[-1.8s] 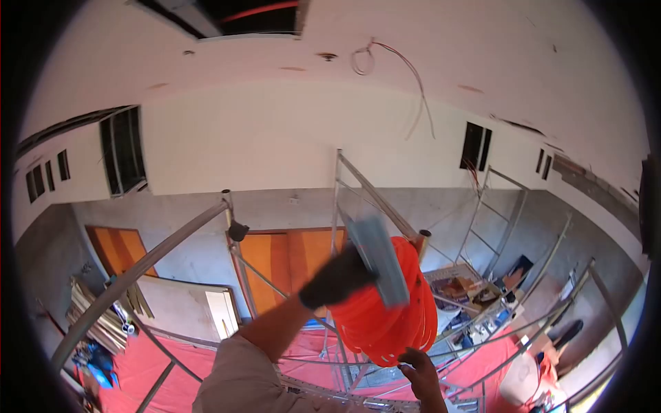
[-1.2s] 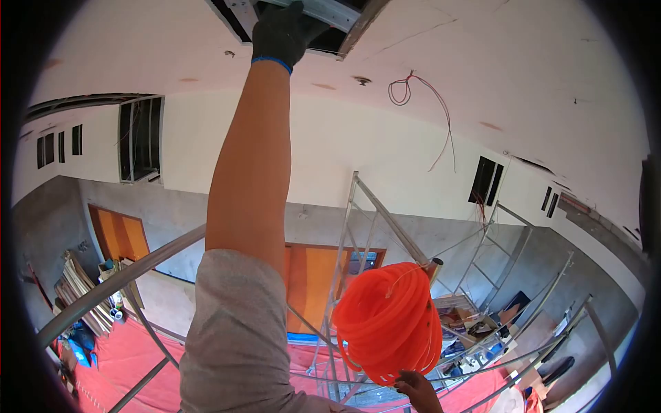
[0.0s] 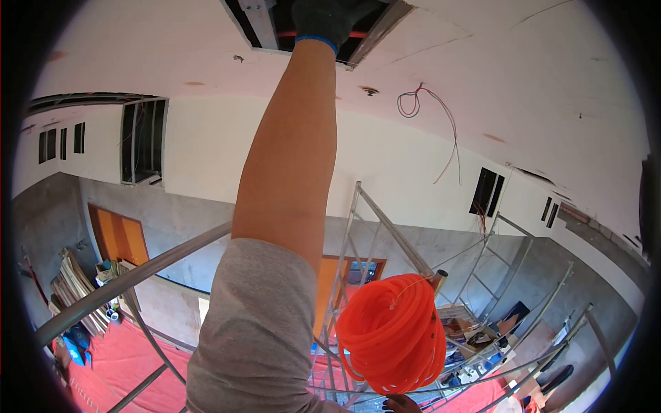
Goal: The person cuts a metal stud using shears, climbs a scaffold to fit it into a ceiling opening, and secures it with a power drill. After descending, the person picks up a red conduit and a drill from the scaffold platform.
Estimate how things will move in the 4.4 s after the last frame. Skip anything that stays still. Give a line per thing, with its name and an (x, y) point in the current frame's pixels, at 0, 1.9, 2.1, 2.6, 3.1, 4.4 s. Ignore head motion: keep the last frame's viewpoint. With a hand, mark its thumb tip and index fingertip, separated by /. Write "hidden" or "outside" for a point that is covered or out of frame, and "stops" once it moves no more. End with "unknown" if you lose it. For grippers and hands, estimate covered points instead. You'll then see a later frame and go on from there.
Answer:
short metal stud piece: hidden (296, 50) (298, 94) (386, 372) (407, 411) (369, 394)
left hand: outside (295, 51)/(290, 44) (295, 96)/(293, 86) (372, 375)/(379, 363) (169, 256)/(154, 234) (156, 261)/(145, 238)
right hand: (388, 401)/(386, 396) (388, 410)/(384, 404) (389, 409)/(387, 403) (379, 380)/(383, 369) outside/(413, 408) (373, 401)/(376, 388)

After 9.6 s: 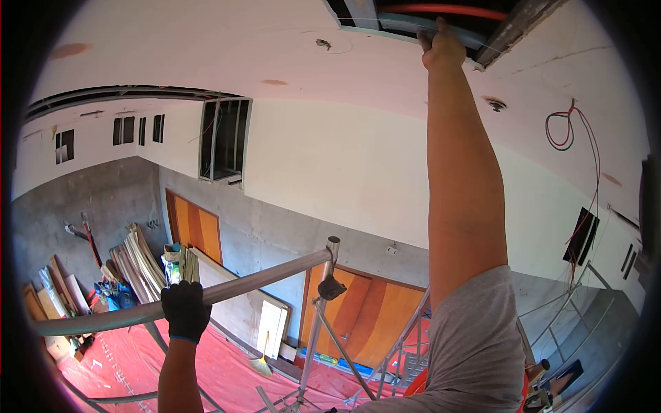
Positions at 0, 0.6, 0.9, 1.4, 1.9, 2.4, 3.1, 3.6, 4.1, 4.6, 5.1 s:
short metal stud piece: (419, 26) (426, 37) (426, 35) (417, 33) (415, 32) (410, 31) (412, 30) (408, 30) (406, 28) (416, 32) (417, 33)
right hand: (444, 24)/(438, 26) (441, 28)/(432, 45) (447, 25)/(435, 39) (421, 29)/(442, 37) (422, 39)/(424, 26) (422, 37)/(419, 21) (409, 41)/(424, 18) (402, 40)/(423, 29) (404, 38)/(427, 25) (402, 41)/(433, 43) (409, 55)/(431, 28)

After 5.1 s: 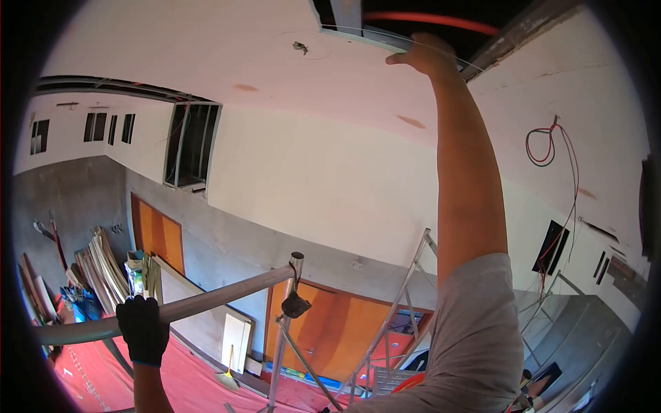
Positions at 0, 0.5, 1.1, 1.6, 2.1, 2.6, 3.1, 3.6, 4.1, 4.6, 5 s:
left hand: (161, 316)/(151, 312) (161, 316)/(152, 311) (160, 315)/(151, 311) (159, 314)/(152, 313) (159, 315)/(152, 313) (163, 320)/(153, 311) (171, 326)/(161, 309) (170, 326)/(161, 305) (157, 321)/(143, 288) (159, 309)/(145, 281) (157, 297)/(148, 273)
right hand: (390, 64)/(415, 38) (387, 49)/(415, 50) (386, 48)/(415, 40) (386, 61)/(416, 38) (388, 58)/(419, 22) (395, 94)/(424, 51) (392, 318)/(393, 265) outside/(379, 411) outside outside unknown

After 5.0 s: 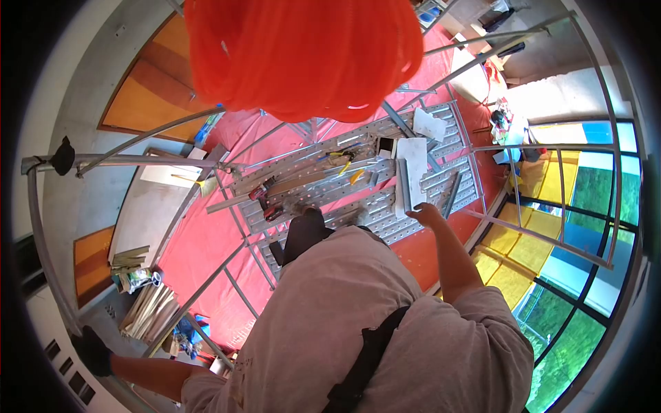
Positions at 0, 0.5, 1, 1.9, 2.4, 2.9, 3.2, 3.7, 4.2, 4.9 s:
red cordless drill: (265, 199) (265, 199) (265, 199) (265, 199) (265, 199) (262, 198) (256, 196) (259, 193) (252, 190) (240, 221)
left hand: (81, 327)/(73, 336) (80, 328)/(74, 332) (234, 189)/(224, 175) (349, 182)/(345, 174) (358, 166)/(358, 154) (265, 182)/(255, 180) (267, 191)/(259, 191) (269, 190)/(263, 190) (266, 186)/(261, 186) (252, 234)/(245, 232)
right hand: (405, 212)/(414, 213) (420, 236)/(425, 240) (401, 202)/(407, 206) (384, 155)/(386, 154) (383, 145)/(381, 145) (384, 140)/(385, 140) (395, 148)/(394, 148) (390, 140)/(390, 139) (408, 122)/(407, 120) (589, 256)/(593, 257)

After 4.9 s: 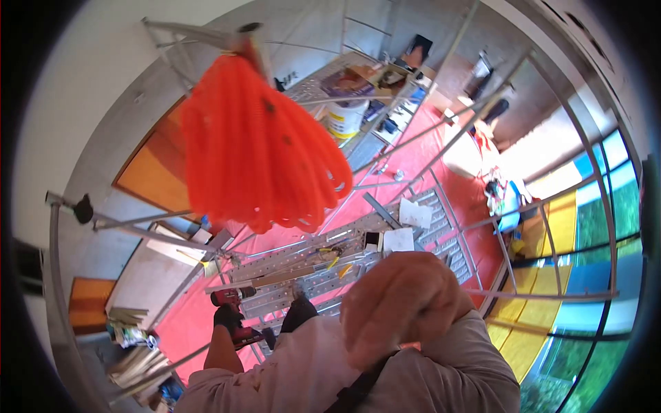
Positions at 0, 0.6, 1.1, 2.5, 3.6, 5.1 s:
red cordless drill: (230, 305) (138, 307) (56, 341) (60, 316) (58, 314) (26, 223)
left hand: (239, 317)/(233, 314) (154, 311)/(158, 312) (53, 333)/(51, 325) unknown

